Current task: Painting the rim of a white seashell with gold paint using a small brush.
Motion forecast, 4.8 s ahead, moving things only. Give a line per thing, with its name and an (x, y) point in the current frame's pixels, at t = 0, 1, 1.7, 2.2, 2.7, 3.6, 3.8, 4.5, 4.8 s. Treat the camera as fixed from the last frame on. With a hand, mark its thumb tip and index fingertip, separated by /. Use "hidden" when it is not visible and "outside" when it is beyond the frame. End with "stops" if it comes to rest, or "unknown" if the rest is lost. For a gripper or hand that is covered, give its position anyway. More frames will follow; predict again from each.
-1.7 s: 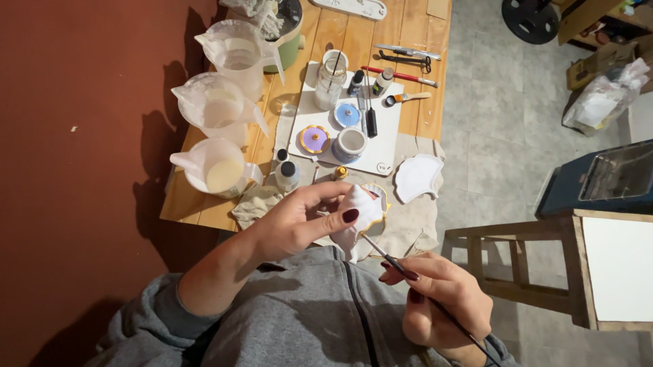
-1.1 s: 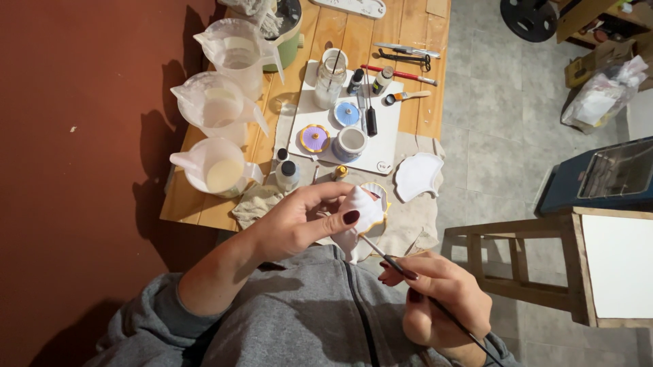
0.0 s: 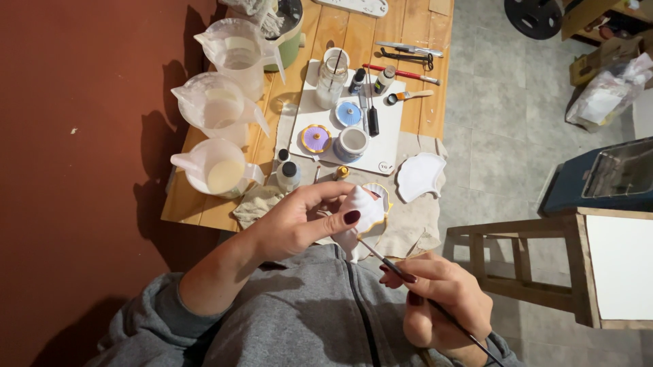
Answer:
white conch seashell with gold rim: (360, 218) (362, 219) (363, 220) (358, 203) (355, 196) (356, 196) (356, 196) (362, 204) (363, 208)
thin black-handled paintbrush: (425, 297) (442, 295) (432, 300) (437, 296) (427, 288) (427, 287) (427, 286) (434, 297) (427, 292)
left hand: (351, 217)/(365, 197) (353, 217)/(372, 203) (353, 217)/(375, 204) (353, 212)/(356, 180) (351, 207)/(351, 172) (354, 207)/(352, 171) (354, 207)/(353, 171) (345, 205)/(363, 178) (346, 209)/(371, 185)
right hand: (418, 290)/(416, 281) (436, 289)/(433, 277) (427, 294)/(417, 281) (434, 291)/(427, 271) (418, 277)/(413, 255) (414, 276)/(412, 255) (416, 275)/(412, 254) (420, 288)/(418, 269) (419, 280)/(411, 265)

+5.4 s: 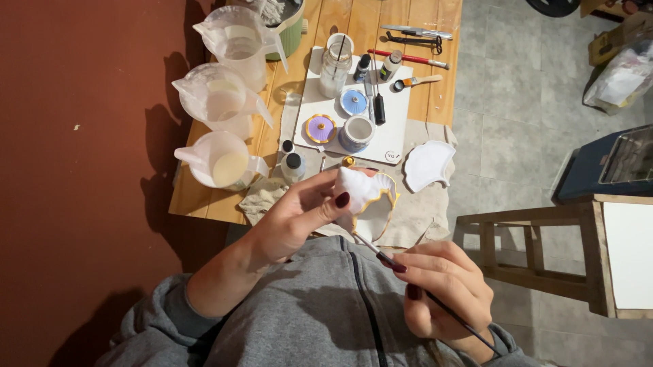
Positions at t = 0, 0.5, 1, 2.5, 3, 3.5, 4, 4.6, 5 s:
white conch seashell with gold rim: (365, 201) (366, 200) (365, 200) (306, 193) (312, 204) (353, 220) stops
thin black-handled paintbrush: (425, 293) (427, 293) (426, 294) (356, 192) (427, 181) (446, 271) (426, 288) (419, 296) (418, 297)
left hand: (348, 200)/(373, 176) (348, 202)/(374, 179) (347, 199)/(372, 178) (286, 188)/(304, 172) (282, 190)/(312, 176) (338, 193)/(361, 201) (338, 200)/(355, 212) (338, 201)/(358, 207) (339, 200)/(359, 204)
right hand: (416, 277)/(406, 264) (418, 278)/(410, 266) (416, 282)/(408, 266) (351, 193)/(349, 192) (419, 181)/(414, 175) (445, 267)/(437, 256) (433, 275)/(421, 266) (421, 284)/(412, 276) (418, 289)/(407, 276)

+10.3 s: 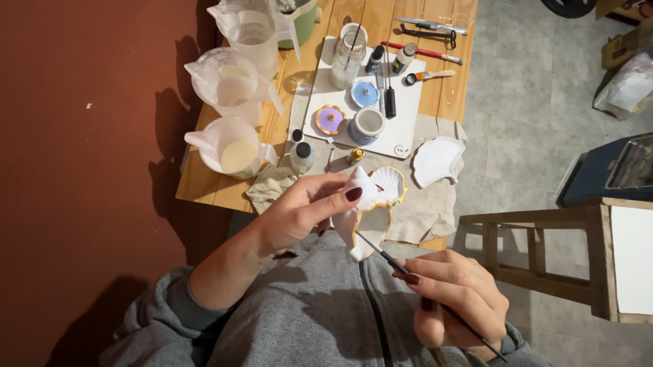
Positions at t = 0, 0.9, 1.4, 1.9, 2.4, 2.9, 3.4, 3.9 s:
white conch seashell with gold rim: (361, 215) (360, 210) (361, 211) (360, 210) (352, 201) (312, 192) (313, 190) (307, 193)
thin black-handled paintbrush: (431, 295) (435, 304) (429, 292) (430, 298) (488, 280) (372, 188) (364, 189) (372, 188)
left hand: (352, 195)/(370, 192) (350, 189)/(371, 192) (354, 191)/(371, 196) (350, 190)/(370, 186) (332, 186)/(351, 185) (283, 180)/(303, 173) (287, 184)/(304, 168) (276, 189)/(302, 168)
right hand: (433, 288)/(422, 274) (433, 296)/(423, 283) (430, 281)/(418, 271) (429, 289)/(420, 275) (500, 287)/(488, 268) (369, 190)/(367, 185) (359, 192)/(357, 188) (366, 191)/(366, 187)

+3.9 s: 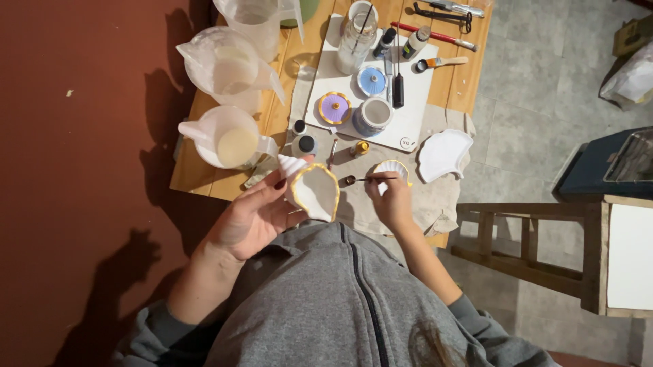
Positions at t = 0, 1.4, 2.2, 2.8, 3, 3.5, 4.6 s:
white conch seashell with gold rim: (311, 189) (353, 184) (367, 207) stops
thin black-handled paintbrush: (377, 178) (468, 264) (445, 305) stops
left hand: (279, 184)/(306, 161) (323, 189)/(343, 162) (340, 196)/(362, 194) stops
right hand: (370, 182)/(370, 178) (472, 266)/(461, 255) (446, 298)/(438, 282) stops

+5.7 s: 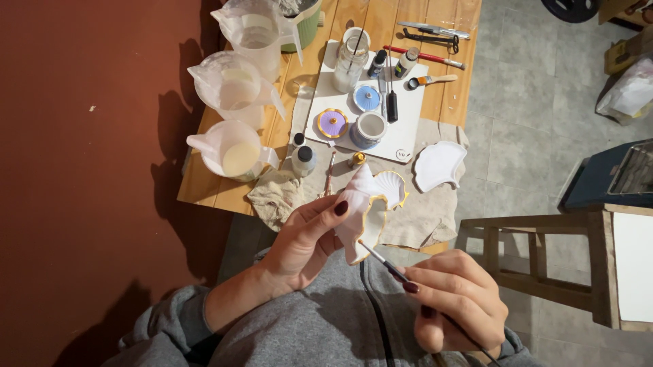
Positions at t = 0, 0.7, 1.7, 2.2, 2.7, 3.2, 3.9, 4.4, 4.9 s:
thin black-handled paintbrush: (430, 302) (431, 302) (433, 304) (442, 305) (441, 293) (438, 298) (434, 301) (435, 309) (436, 289)
right hand: (429, 293)/(421, 280) (429, 293)/(420, 282) (433, 300)/(422, 283) (442, 296)/(433, 282) (447, 288)/(434, 272) (444, 290)/(432, 278) (434, 293)/(427, 279) (430, 300)/(420, 284) (440, 281)/(426, 268)

